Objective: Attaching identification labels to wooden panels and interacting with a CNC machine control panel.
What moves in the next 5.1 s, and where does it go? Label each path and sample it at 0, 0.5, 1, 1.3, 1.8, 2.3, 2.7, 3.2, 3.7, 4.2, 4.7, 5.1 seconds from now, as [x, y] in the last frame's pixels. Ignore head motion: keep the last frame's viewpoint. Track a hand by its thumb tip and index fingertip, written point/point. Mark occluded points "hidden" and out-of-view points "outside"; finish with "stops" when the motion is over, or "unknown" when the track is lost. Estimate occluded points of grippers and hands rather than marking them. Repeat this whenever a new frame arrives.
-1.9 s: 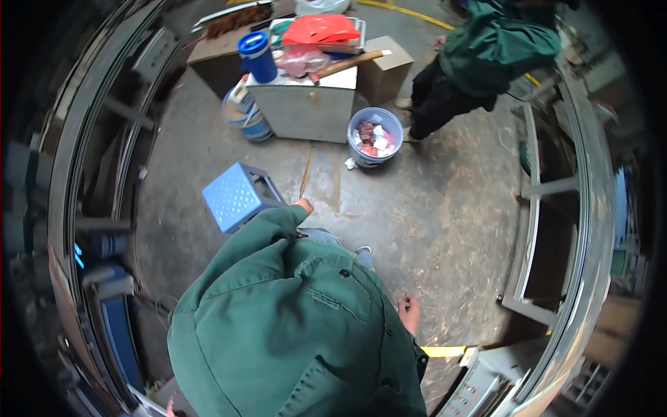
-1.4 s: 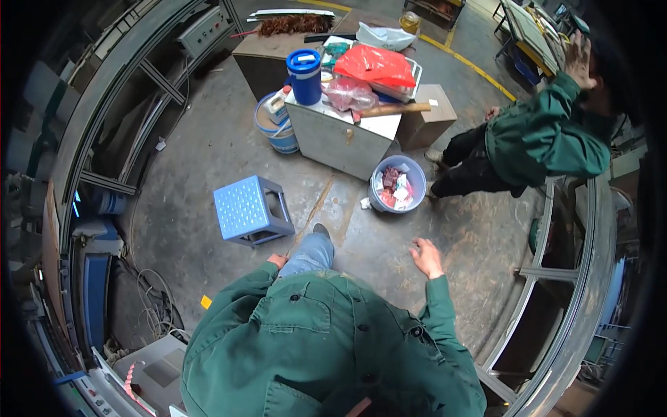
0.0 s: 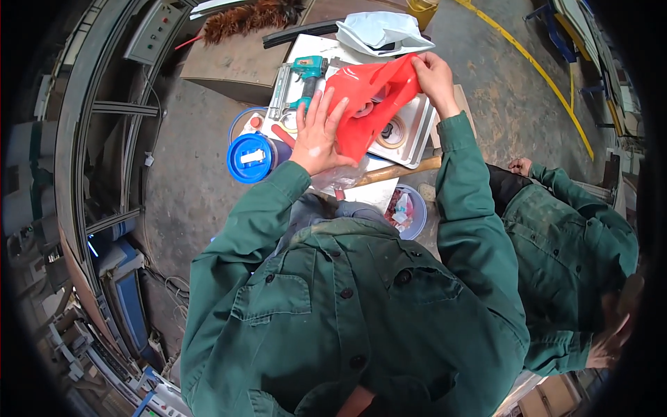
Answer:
red plastic bag: [367, 99] [363, 95] [367, 109] [359, 50] [368, 92] [361, 99] stops
clear plastic bag with pink contents: [339, 177] [339, 177] [339, 177] [339, 177] [339, 177] [339, 177] [339, 177] [324, 161] [325, 164] [332, 166] [319, 168] [322, 173]
left hand: [353, 164]/[347, 99] [355, 115]/[366, 77] [357, 136]/[372, 115] [338, 29]/[340, 13] [358, 73]/[370, 67] [367, 128]/[365, 107] [351, 145]/[352, 127] [333, 170]/[325, 154] [320, 187]/[314, 175] [308, 183]/[304, 175] [318, 187]/[314, 168] [307, 172]/[301, 165]
right hand: [415, 57]/[415, 61] [367, 93]/[365, 92] [415, 120]/[415, 116] [402, 127]/[403, 114] [391, 107]/[405, 69] [378, 113]/[371, 99] [402, 109]/[396, 97] [353, 169]/[346, 154] [352, 172]/[347, 165] [380, 154]/[383, 153] [347, 178]/[336, 175] [365, 183]/[361, 182]

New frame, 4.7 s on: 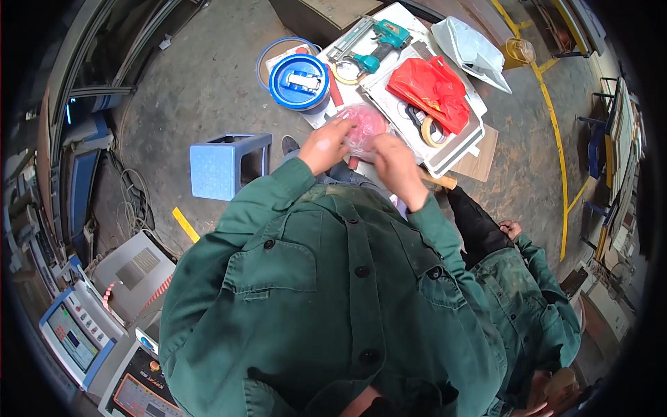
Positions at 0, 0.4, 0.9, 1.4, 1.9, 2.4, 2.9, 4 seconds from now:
clear plastic bag with pink contents: [362, 129] [359, 134] [362, 125] [366, 126] [365, 128] [369, 131] [359, 115] [359, 115]
small stack of white labels: hidden hidden hidden hidden [375, 130] [378, 129] [381, 132] [391, 143]
left hand: [347, 146]/[354, 126] [347, 126]/[345, 116] [373, 153]/[382, 152] [373, 127]/[383, 122] [364, 119]/[369, 110] [369, 126]/[374, 114] [371, 143]/[380, 123] [374, 159]/[392, 128]
right hand: [384, 154]/[376, 145] [390, 167]/[386, 163] [394, 125]/[390, 119] [394, 156]/[394, 156] [387, 150]/[382, 141] [394, 147]/[399, 142] [379, 144]/[386, 123] [398, 131]/[378, 132]

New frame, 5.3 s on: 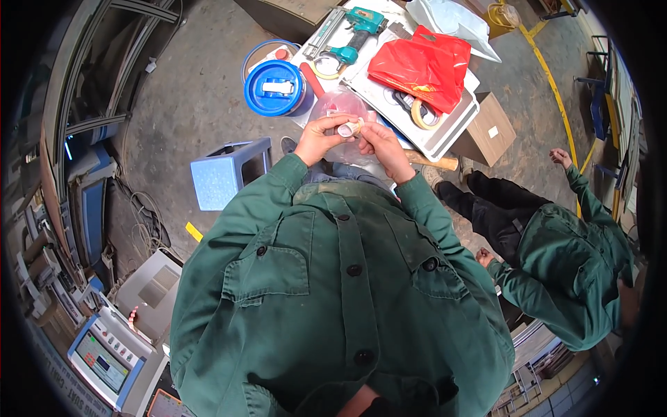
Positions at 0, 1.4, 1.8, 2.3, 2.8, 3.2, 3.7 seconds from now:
clear plastic bag with pink contents: [340, 107] [340, 107] [340, 107] [340, 107] [340, 107] [340, 107] [350, 127]
small stack of white labels: [350, 128] [351, 129] [347, 134] [347, 131] [345, 128] [345, 128] [331, 119]
left hand: [349, 138]/[356, 120] [351, 141]/[354, 118] [351, 149]/[352, 129] [347, 141]/[348, 124] [350, 141]/[349, 123] [352, 143]/[350, 124] [341, 132]/[335, 115]
right hand: [364, 128]/[355, 130] [362, 130]/[360, 123] [364, 133]/[361, 125] [361, 129]/[360, 127] [362, 125]/[359, 124] [360, 123]/[358, 122] [379, 140]/[375, 135]

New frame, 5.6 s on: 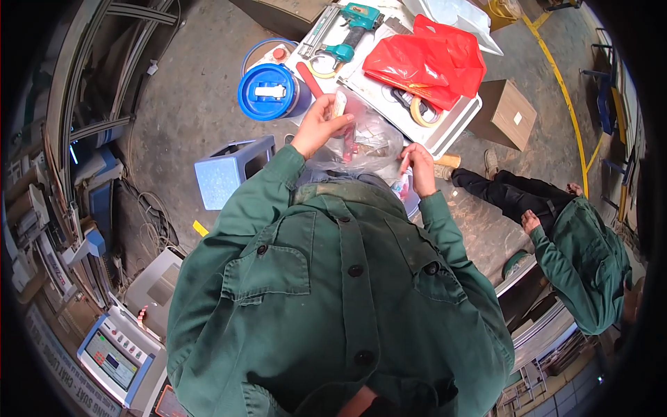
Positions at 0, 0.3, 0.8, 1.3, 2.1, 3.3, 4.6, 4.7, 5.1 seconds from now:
small stack of white labels: [339, 104] [343, 98] [344, 88] [339, 80] [304, 79] [301, 140] [361, 117] [362, 116] [350, 111]
left hand: [352, 121]/[348, 105] [363, 109]/[358, 92] [356, 102]/[352, 86] [348, 95]/[349, 86] [322, 102]/[312, 96] [317, 137]/[313, 127] [365, 119]/[362, 108] [366, 119]/[364, 108] [363, 116]/[364, 123]
right hand: [408, 152]/[403, 153] [374, 139]/[370, 138] [355, 123]/[358, 110] [370, 159]/[366, 155] [414, 164]/[414, 152] [434, 142]/[432, 135] [360, 134]/[357, 124] [360, 131]/[359, 124] [379, 120]/[379, 113]

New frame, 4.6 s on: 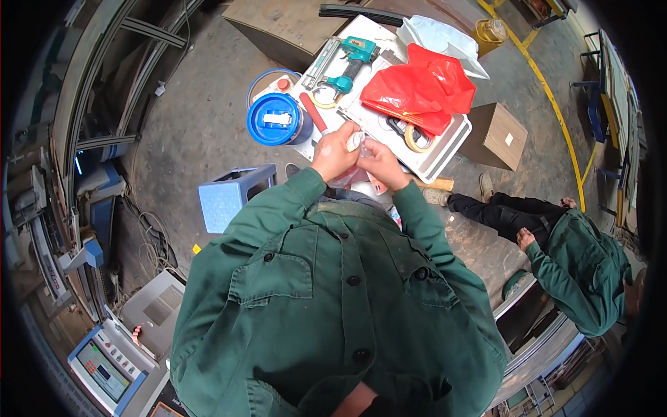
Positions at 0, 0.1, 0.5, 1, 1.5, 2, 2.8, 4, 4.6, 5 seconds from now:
clear plastic bag with pink contents: [352, 169] [353, 170] [356, 159] [361, 154] [349, 152] [362, 138] stops
small stack of white labels: [355, 141] [357, 140] [346, 136] [349, 123] [314, 154] [306, 196] [228, 297] [181, 311] [176, 321] [157, 332]
small stack of white labels: hidden hidden hidden hidden hidden [283, 220] [234, 347] [201, 381] [193, 380] [186, 381]
left hand: [359, 143]/[357, 132] [360, 143]/[358, 132] [358, 141]/[359, 148] [356, 126]/[349, 123] [330, 156]/[326, 141] [307, 207]/[309, 198] [231, 341]/[225, 336] [204, 377]/[201, 378] [197, 375]/[195, 377] [172, 354]/[171, 354]
right hand: [355, 157]/[353, 148] [355, 155]/[354, 149] [373, 143]/[372, 137] [389, 169]/[389, 168] [367, 161]/[359, 149] [289, 161]/[280, 167] [221, 298]/[224, 296] [176, 311]/[180, 312] [173, 323]/[177, 323] [155, 332]/[155, 330]

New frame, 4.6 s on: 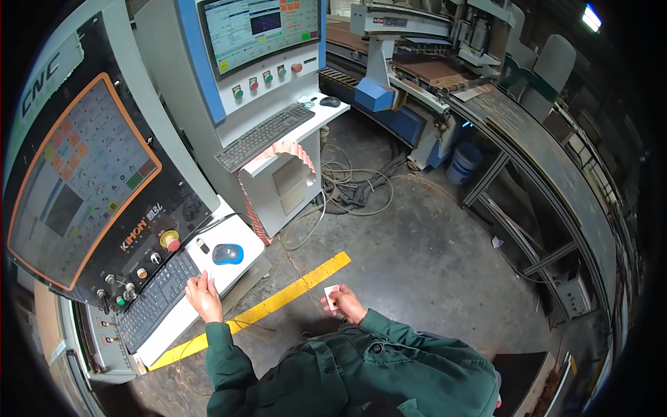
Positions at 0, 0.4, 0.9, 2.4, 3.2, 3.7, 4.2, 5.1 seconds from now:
small stack of white labels: [332, 297] [336, 268] [337, 276] [301, 267] [432, 377] [456, 411] outside outside
left hand: [211, 282]/[204, 274] [288, 285]/[280, 274] [330, 278]/[334, 275] [302, 262]/[305, 259] [451, 364]/[450, 368] outside outside outside
right hand: [330, 289]/[325, 290] [337, 264]/[340, 265] [342, 267]/[338, 271] [375, 331]/[375, 330] outside outside outside outside

